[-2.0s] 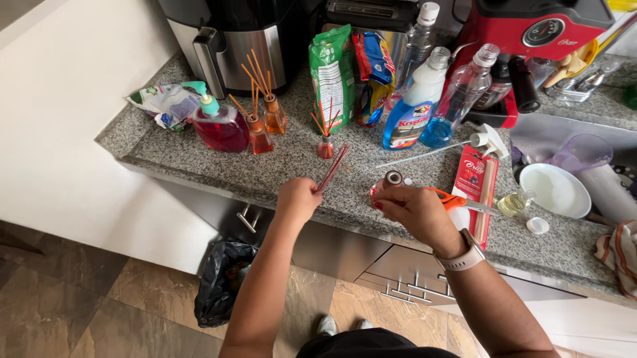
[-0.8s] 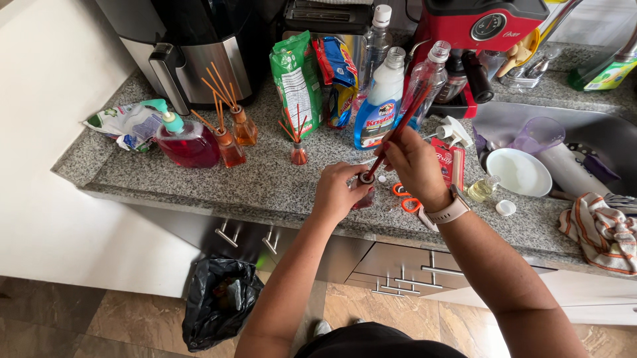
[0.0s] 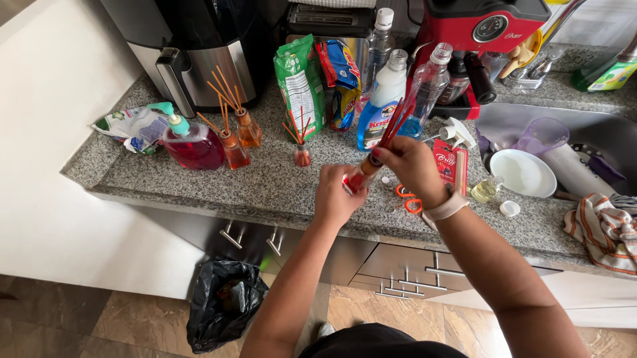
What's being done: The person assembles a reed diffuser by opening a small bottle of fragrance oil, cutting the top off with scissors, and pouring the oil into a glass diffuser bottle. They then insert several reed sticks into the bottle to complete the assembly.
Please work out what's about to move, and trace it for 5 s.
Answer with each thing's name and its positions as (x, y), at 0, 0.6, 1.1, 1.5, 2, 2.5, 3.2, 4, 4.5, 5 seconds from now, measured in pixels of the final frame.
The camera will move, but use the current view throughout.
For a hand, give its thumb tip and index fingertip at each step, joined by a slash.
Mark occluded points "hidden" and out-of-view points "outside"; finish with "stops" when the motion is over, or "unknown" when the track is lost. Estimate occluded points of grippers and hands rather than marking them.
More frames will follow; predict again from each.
bundle of red reed sticks: (392, 127) (397, 121) (393, 123) (386, 130) (386, 127) (385, 120) (397, 116) (402, 111) (386, 112) (384, 115)
glass diffuser bottle with red oil: (360, 175) (362, 167) (365, 170) (366, 174) (371, 175) (369, 170) (376, 168) (374, 165) (374, 167) (370, 167)
left hand: (362, 192)/(352, 172) (368, 181)/(351, 162) (375, 185)/(357, 165) (375, 188)/(357, 169) (378, 191)/(361, 170) (381, 185)/(359, 167) (375, 190)/(362, 160) stops
right hand: (373, 152)/(379, 157) (374, 141)/(382, 150) (377, 146)/(396, 151) (372, 151)/(388, 150) (376, 150)/(395, 150) (369, 161)/(382, 138) (384, 140)/(385, 134) (385, 132)/(399, 134) (381, 133)/(387, 138) (385, 130)/(392, 136)

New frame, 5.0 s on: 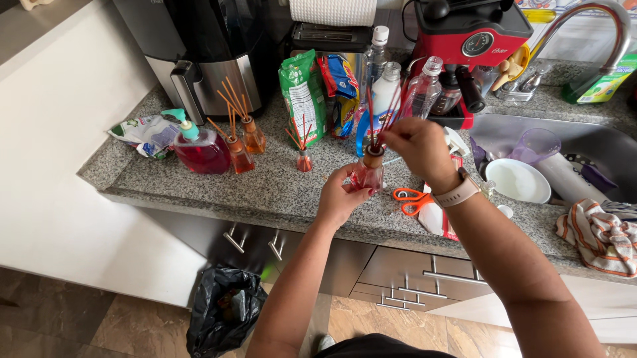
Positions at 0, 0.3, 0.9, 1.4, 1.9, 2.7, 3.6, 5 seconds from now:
bundle of red reed sticks: (380, 121) (379, 120) (386, 118) (381, 123) (391, 121) (381, 129) (384, 119) (399, 129)
glass diffuser bottle with red oil: (368, 171) (369, 172) (366, 173) (369, 176) (365, 173) (368, 175) (362, 175) (354, 178)
left hand: (372, 194)/(359, 167) (372, 193)/(359, 166) (369, 193)/(356, 168) (371, 195)/(359, 169) (370, 192)/(354, 167) (373, 194)/(359, 169) (363, 191)/(350, 168) (357, 193)/(343, 172)
right hand: (382, 135)/(388, 141) (369, 144)/(378, 149) (372, 130)/(376, 132) (377, 139)/(376, 145) (371, 143)/(376, 141) (372, 143)/(378, 141) (383, 123)/(391, 137) (435, 104)/(431, 108)

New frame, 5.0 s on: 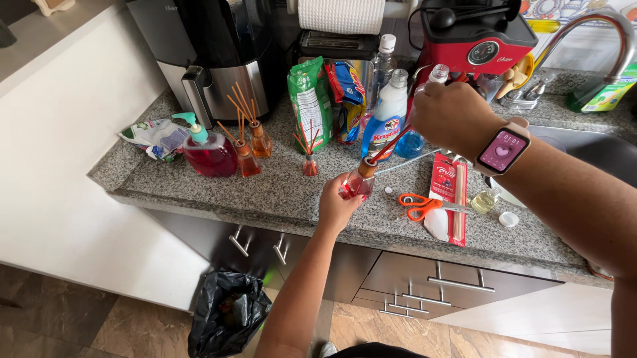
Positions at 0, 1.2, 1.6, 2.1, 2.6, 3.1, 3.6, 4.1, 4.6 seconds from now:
bundle of red reed sticks: (403, 133) (433, 98) (430, 100) (399, 124) (384, 124) (385, 128) (375, 152) (378, 163) (377, 166)
glass diffuser bottle with red oil: (358, 182) (387, 182) (387, 183) (381, 178) (374, 176) (365, 179) (365, 191) (368, 197) (370, 199)
left hand: (360, 196)/(347, 175) (388, 204)/(376, 176) (388, 205)/(376, 177) (384, 197)/(370, 172) (377, 196)/(362, 170) (370, 195)/(356, 173) (369, 205)/(355, 186) (366, 209)/(363, 187) (364, 210)/(360, 187)
right hand: (439, 109)/(435, 113) (423, 117)/(418, 119) (414, 121)/(412, 124) (407, 143)/(406, 120) (428, 131)/(416, 108) (433, 124)/(409, 97) (430, 133)/(416, 107) (386, 166)/(389, 163) (377, 172)/(384, 167)

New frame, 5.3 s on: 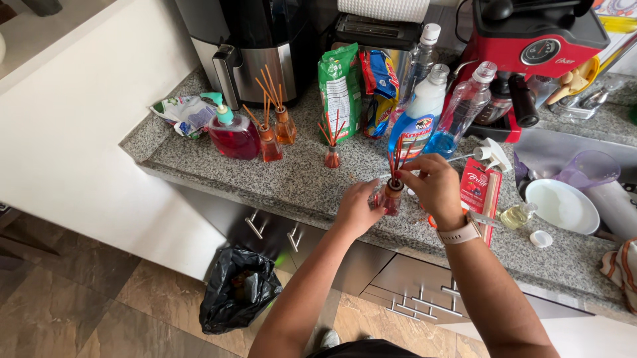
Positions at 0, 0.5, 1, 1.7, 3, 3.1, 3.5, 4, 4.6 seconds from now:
glass diffuser bottle with orange-red oil: (270, 147) (270, 147) (269, 150) (293, 176) (323, 184) (327, 184) (325, 184) (315, 187) (311, 186)
orange reed sticks with wooden collar: (261, 113) (261, 113) (259, 119) (300, 144) (338, 153) (338, 154) (313, 143) (309, 144) (299, 139)
left hand: (383, 208)/(378, 179) (299, 181)/(277, 167) (275, 169)/(264, 148) (308, 177)/(308, 153) (333, 185)/(333, 164) (338, 182)/(328, 163) (330, 163)/(321, 147) (325, 153)/(320, 137) (307, 138)/(304, 124)
right hand: (399, 173)/(405, 167) (361, 200)/(365, 199) (282, 165)/(291, 148) (294, 186)/(313, 172) (318, 195)/(335, 179) (319, 195)/(336, 179) (315, 193)/(335, 185) (319, 178)/(329, 162) (317, 171)/(326, 161)

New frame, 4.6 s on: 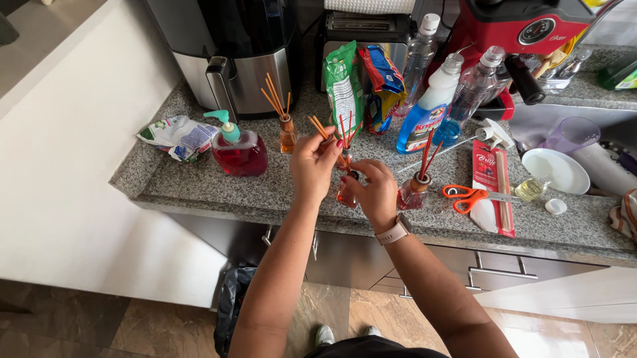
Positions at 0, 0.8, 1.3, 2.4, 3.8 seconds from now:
glass diffuser bottle with orange-red oil: (348, 192) (340, 192) (340, 192) (353, 188) (360, 186)
orange reed sticks with wooden collar: (332, 145) (278, 159) (250, 191) (259, 187) (259, 187)
left hand: (339, 142)/(333, 128) (269, 149)/(257, 142) (240, 185)/(202, 190) (355, 187)/(353, 172) (364, 180)/(362, 177)
right hand: (345, 175)/(353, 163) (326, 172)/(326, 167) (292, 196)/(291, 190) (351, 199)/(364, 175) (423, 203)/(416, 203)

